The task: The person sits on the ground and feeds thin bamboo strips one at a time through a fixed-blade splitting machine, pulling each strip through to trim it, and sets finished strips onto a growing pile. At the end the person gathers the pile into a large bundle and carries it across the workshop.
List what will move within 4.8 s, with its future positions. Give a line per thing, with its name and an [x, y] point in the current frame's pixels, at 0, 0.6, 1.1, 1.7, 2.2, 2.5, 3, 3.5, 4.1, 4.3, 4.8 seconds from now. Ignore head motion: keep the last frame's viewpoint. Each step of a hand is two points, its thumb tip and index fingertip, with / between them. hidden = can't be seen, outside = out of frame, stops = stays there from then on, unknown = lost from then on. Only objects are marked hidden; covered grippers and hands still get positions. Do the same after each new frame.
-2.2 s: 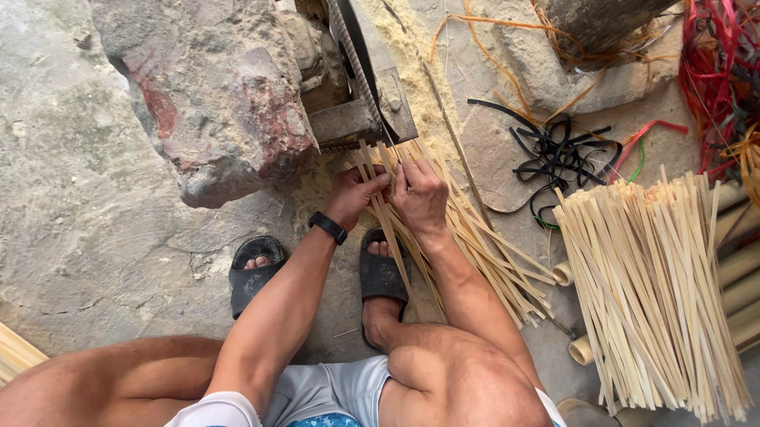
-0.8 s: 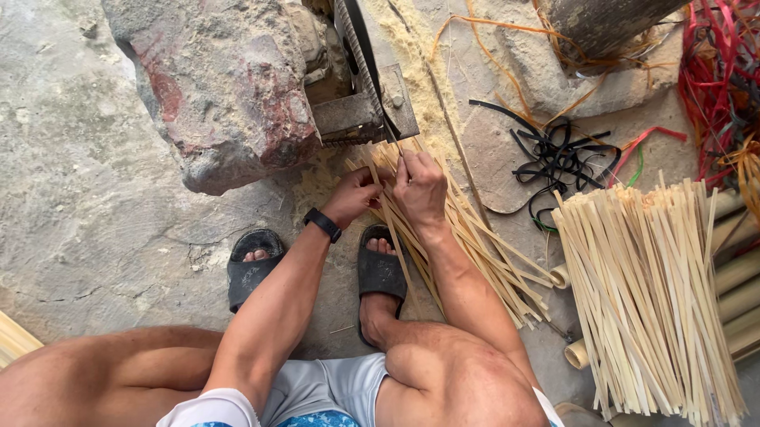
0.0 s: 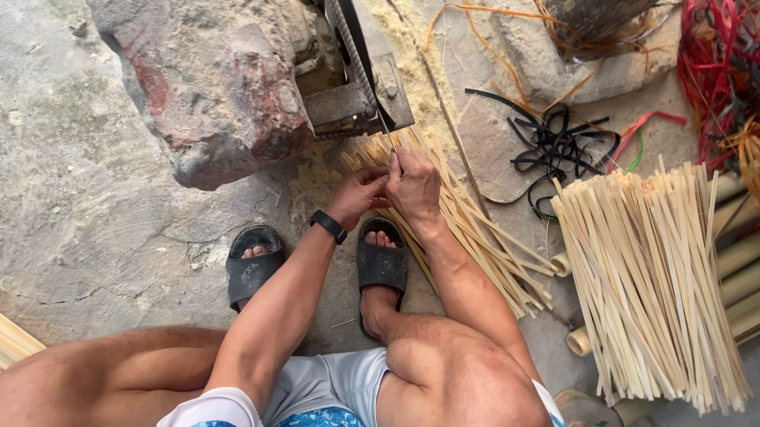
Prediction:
small bundle of bamboo strips: [461, 228] [432, 219] [424, 239] [554, 236] [564, 239] [549, 235] [612, 286] [625, 301] hidden hidden hidden
large bundle of bamboo strips: [647, 282] [647, 282] [647, 282] [647, 282] [647, 282] [647, 282] [647, 282] [647, 282] [634, 270] [617, 266] [608, 264]
left hand: [388, 175]/[395, 173] [442, 250]/[424, 252] [437, 245]/[423, 248] [553, 236]/[556, 198] [572, 255]/[576, 200] [538, 264]/[546, 232] [639, 271]/[641, 244] [592, 280]/[577, 267] [581, 280]/[549, 267] [574, 279]/[540, 273] [566, 290]/[535, 284]
right hand: [394, 155]/[393, 155] [438, 229]/[460, 220] [413, 274]/[425, 251] [483, 247]/[545, 220] [470, 225]/[535, 201] [461, 241]/[525, 225] [565, 311]/[605, 288] [599, 313]/[625, 297] [673, 277]/[677, 280] [696, 235]/[696, 235] [708, 233]/[707, 231]

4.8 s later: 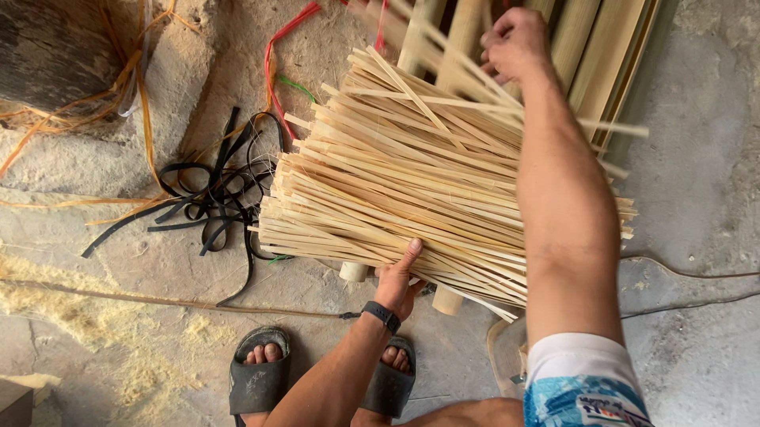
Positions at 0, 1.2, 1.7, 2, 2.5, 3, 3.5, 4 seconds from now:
large bundle of bamboo strips: [427, 184] [425, 183] [436, 204] [430, 212] [390, 238] [381, 244] [343, 257] [466, 154]
left hand: [415, 246]/[407, 243] [415, 255]/[406, 244] [424, 259]/[420, 242] [416, 264]/[414, 242] [380, 294]/[391, 271] [367, 271]/[396, 253] [227, 255]/[316, 240] [235, 42]/[372, 113]

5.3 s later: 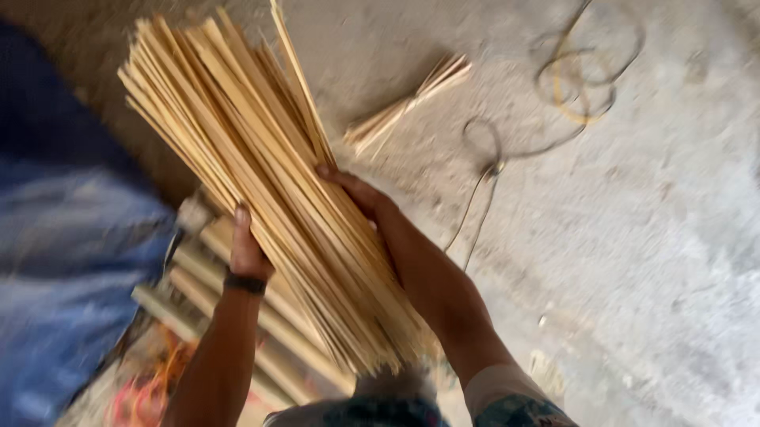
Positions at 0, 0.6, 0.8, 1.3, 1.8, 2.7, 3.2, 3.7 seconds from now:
large bundle of bamboo strips: [279, 196] outside outside outside outside outside outside outside
left hand: [240, 203]/[269, 186] outside outside outside outside outside outside outside
right hand: [316, 161]/[304, 168] outside outside outside outside outside outside outside

